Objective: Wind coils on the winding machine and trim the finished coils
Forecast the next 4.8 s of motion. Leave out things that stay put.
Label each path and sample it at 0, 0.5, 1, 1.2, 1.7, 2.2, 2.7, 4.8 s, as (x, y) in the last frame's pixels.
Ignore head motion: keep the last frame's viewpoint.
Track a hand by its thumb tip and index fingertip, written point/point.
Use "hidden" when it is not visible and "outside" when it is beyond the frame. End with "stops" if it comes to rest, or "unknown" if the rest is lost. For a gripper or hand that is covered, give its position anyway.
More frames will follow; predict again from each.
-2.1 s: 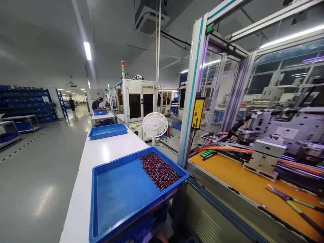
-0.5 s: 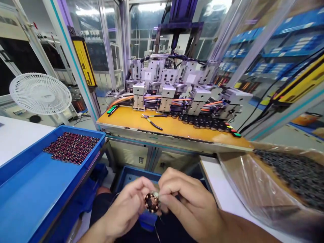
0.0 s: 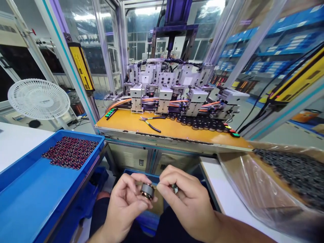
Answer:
copper-wound stator coil: (147, 191) (146, 189) (147, 190) (155, 187) (152, 192) (155, 194) (152, 193) (139, 188)
green and black wire cutters: (150, 122) (150, 122) (150, 122) (150, 122) (150, 122) (150, 122) (150, 122) (157, 208)
left hand: (146, 203)/(137, 195) (145, 198)/(141, 185) (144, 199)/(141, 189) (135, 172)/(139, 169) (158, 197)/(158, 184) (157, 203)/(159, 189) (149, 197)/(160, 191) (136, 193)/(143, 187)
right hand: (160, 182)/(163, 197) (153, 189)/(159, 201) (152, 199)/(141, 193) (156, 192)/(154, 184) (161, 198)/(158, 195) (164, 198)/(159, 203) (179, 216)/(171, 215) (169, 242)/(148, 201)

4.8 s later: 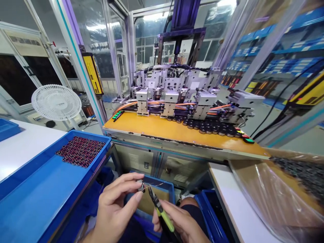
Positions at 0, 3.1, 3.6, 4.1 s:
copper-wound stator coil: (141, 188) (137, 190) (88, 202) (49, 170)
green and black wire cutters: (160, 211) hidden (147, 139) (137, 124)
left hand: (138, 193)/(144, 187) (132, 198)/(130, 190) (85, 202)/(90, 194) (54, 163)/(53, 163)

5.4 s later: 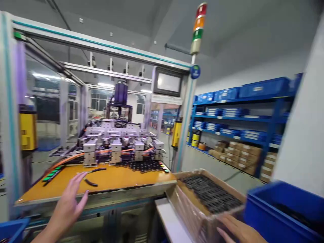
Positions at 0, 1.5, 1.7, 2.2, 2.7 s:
steel stator core: hidden (217, 219) (229, 238) outside outside
left hand: (84, 189)/(86, 174) (222, 222)/(217, 212) outside/(230, 232) outside outside

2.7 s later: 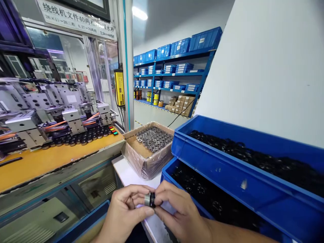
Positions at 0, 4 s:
steel stator core: (148, 200) (137, 192)
black plastic end cap: (153, 200) (134, 192)
left hand: (156, 214)/(151, 193) (144, 201)/(139, 183)
right hand: (153, 204)/(155, 210) (165, 181)/(166, 189)

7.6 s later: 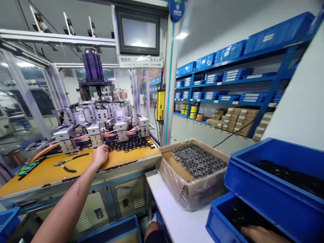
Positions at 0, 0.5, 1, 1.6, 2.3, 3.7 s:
steel stator core: hidden hidden hidden (178, 229) outside outside
black plastic end cap: hidden hidden hidden (207, 224) outside outside
left hand: (112, 149)/(110, 147) (178, 158)/(176, 154) (186, 159)/(183, 155) outside/(184, 223) outside/(198, 236) outside/(201, 237)

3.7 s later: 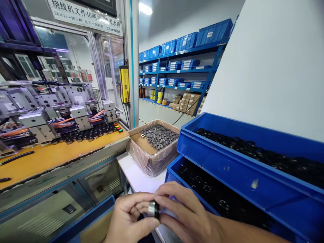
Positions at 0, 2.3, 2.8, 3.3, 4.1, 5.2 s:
steel stator core: (151, 209) (138, 198) (134, 199) (150, 209) (152, 202) (159, 206)
black plastic end cap: (156, 210) (137, 199) (132, 200) (147, 209) (149, 202) (158, 210)
black plastic end cap: hidden hidden hidden (154, 209) (157, 203) (159, 201)
left hand: (160, 224)/(155, 198) (148, 224)/(149, 190) (146, 220)/(142, 189) (159, 224)/(156, 199) (157, 213)/(149, 191) (149, 202)/(154, 187)

